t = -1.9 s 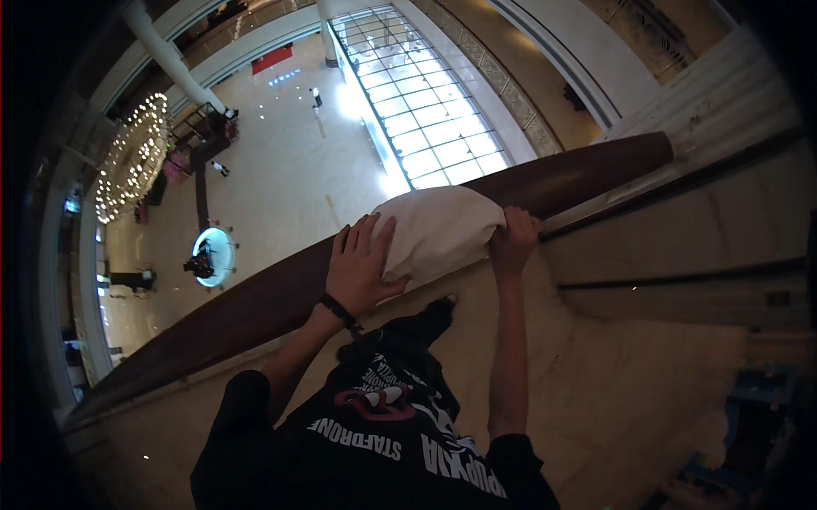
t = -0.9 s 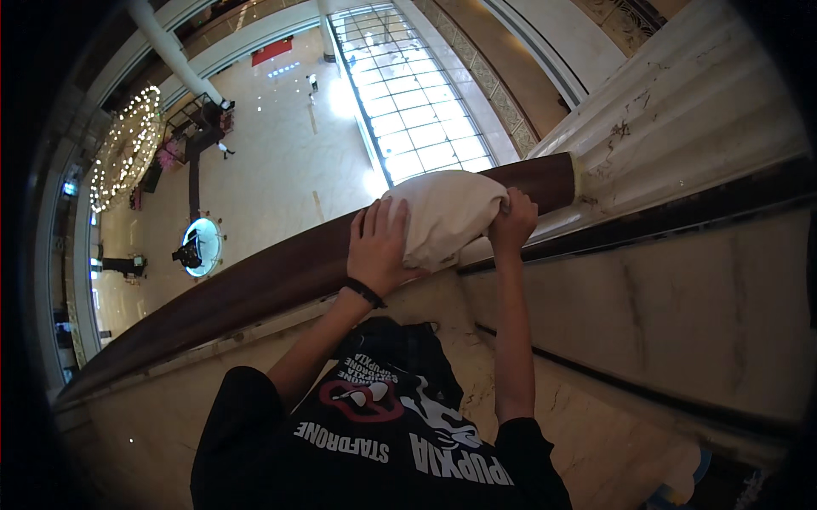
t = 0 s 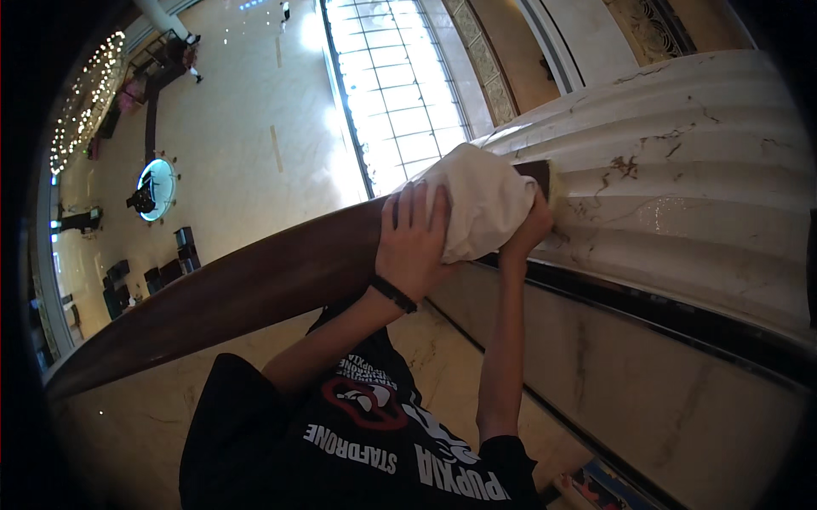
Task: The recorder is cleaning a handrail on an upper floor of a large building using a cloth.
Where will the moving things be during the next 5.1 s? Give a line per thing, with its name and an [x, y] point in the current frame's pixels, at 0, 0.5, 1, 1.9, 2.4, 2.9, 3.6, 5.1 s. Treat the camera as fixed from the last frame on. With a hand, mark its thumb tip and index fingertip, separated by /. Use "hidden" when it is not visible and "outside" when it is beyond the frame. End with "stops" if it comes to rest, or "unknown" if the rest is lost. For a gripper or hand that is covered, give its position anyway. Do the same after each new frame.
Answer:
white cleaning cloth: [483, 201] [483, 233] [429, 387] [476, 457] [513, 435] [581, 408] [622, 372] [712, 185]
left hand: [469, 252]/[452, 186] [453, 247]/[462, 218] [419, 402]/[422, 395] [469, 457]/[473, 444] [514, 433]/[513, 424] [576, 405]/[574, 397] [620, 361]/[618, 355] [712, 183]/[713, 179]
right hand: [524, 183]/[527, 180] [470, 254]/[489, 240] [437, 390]/[439, 388] [470, 463]/[466, 462] [508, 447]/[498, 448] [591, 410]/[588, 408] [624, 380]/[620, 382] [711, 189]/[713, 186]

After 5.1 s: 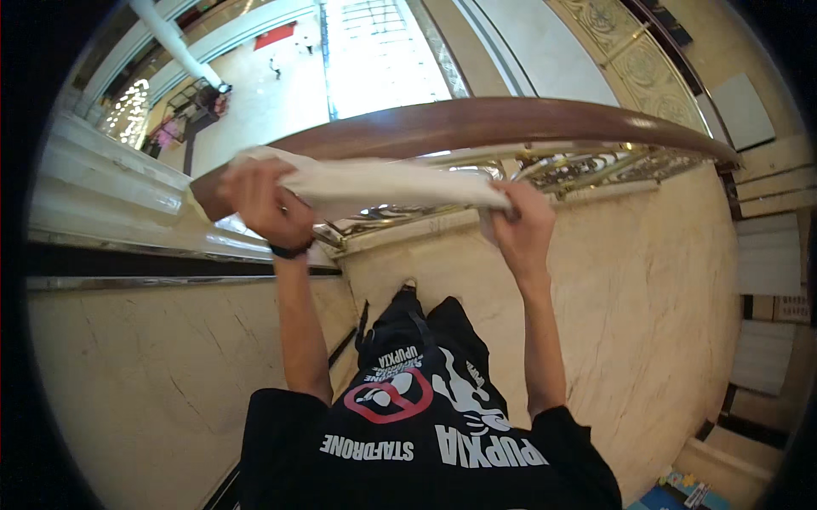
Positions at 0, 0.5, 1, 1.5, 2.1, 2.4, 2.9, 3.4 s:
white cleaning cloth: [380, 185] [271, 178] [276, 169] [256, 167] [330, 153] [337, 150] [345, 141] [472, 123]
left hand: [282, 188]/[288, 170] [230, 235]/[229, 221] [245, 186]/[226, 172] [220, 173]/[211, 169] [310, 208]/[279, 151] [308, 197]/[284, 136] [355, 184]/[342, 132] [453, 165]/[434, 104]
right hand: [488, 204]/[492, 185] [334, 168]/[322, 162] [324, 170]/[318, 151] [290, 190]/[282, 179] [399, 138]/[398, 130] [390, 147]/[394, 138] [358, 153]/[358, 133] [509, 122]/[516, 117]

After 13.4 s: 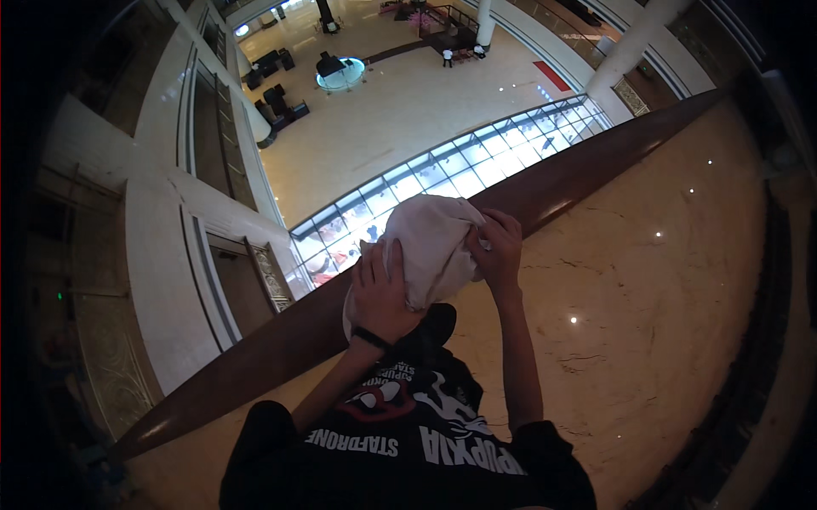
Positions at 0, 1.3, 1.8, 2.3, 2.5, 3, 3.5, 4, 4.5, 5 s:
white cleaning cloth: [426, 250] [630, 127] [651, 124] [672, 114] [677, 109] [682, 101] [693, 101] [701, 98] [705, 94] [709, 94]
left hand: [430, 299]/[395, 241] [638, 160]/[622, 116] [656, 153]/[641, 111] [674, 136]/[666, 104] [680, 129]/[673, 99] [686, 119]/[678, 94] [695, 117]/[691, 94] [703, 111]/[697, 92] [708, 106]/[702, 89] [712, 104]/[706, 89]
right hand: [471, 233]/[475, 228] [648, 126]/[645, 115] [659, 121]/[659, 111] [679, 111]/[677, 103] [684, 108]/[683, 100] [688, 104]/[688, 96] [698, 103]/[698, 97] [704, 100]/[704, 95] [708, 95]/[707, 91] [712, 95]/[711, 91]

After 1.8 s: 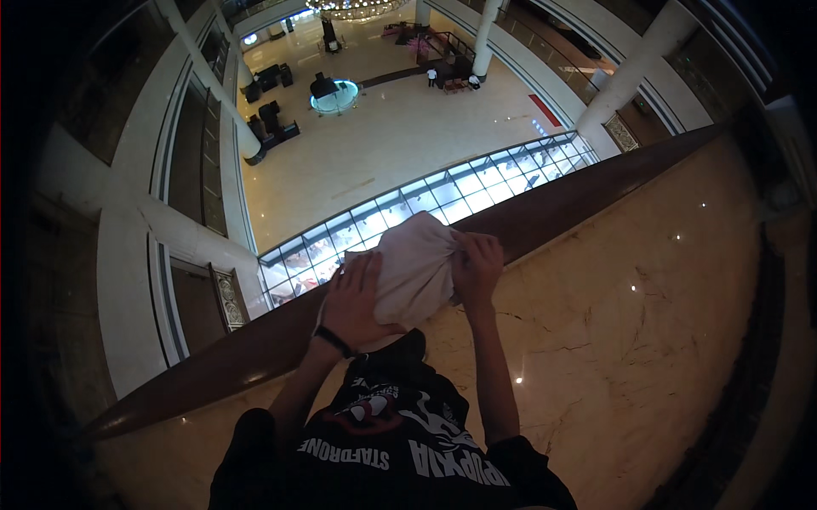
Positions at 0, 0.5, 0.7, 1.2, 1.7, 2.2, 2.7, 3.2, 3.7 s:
white cleaning cloth: [411, 270] [533, 212] [571, 192] [600, 167] [645, 157] [666, 149] [679, 140] [689, 138] [692, 134]
left hand: [403, 330]/[379, 253] [517, 267]/[508, 198] [560, 237]/[553, 176] [599, 204]/[591, 155] [642, 186]/[639, 146] [666, 170]/[660, 139] [680, 159]/[674, 132] [691, 153]/[685, 131] [694, 151]/[688, 130]
right hand: [462, 248]/[456, 232] [572, 197]/[567, 182] [600, 181]/[597, 168] [620, 169]/[620, 155] [658, 158]/[659, 148] [673, 150]/[674, 142] [685, 141]/[685, 134] [694, 139]/[693, 133] [695, 135]/[696, 129]

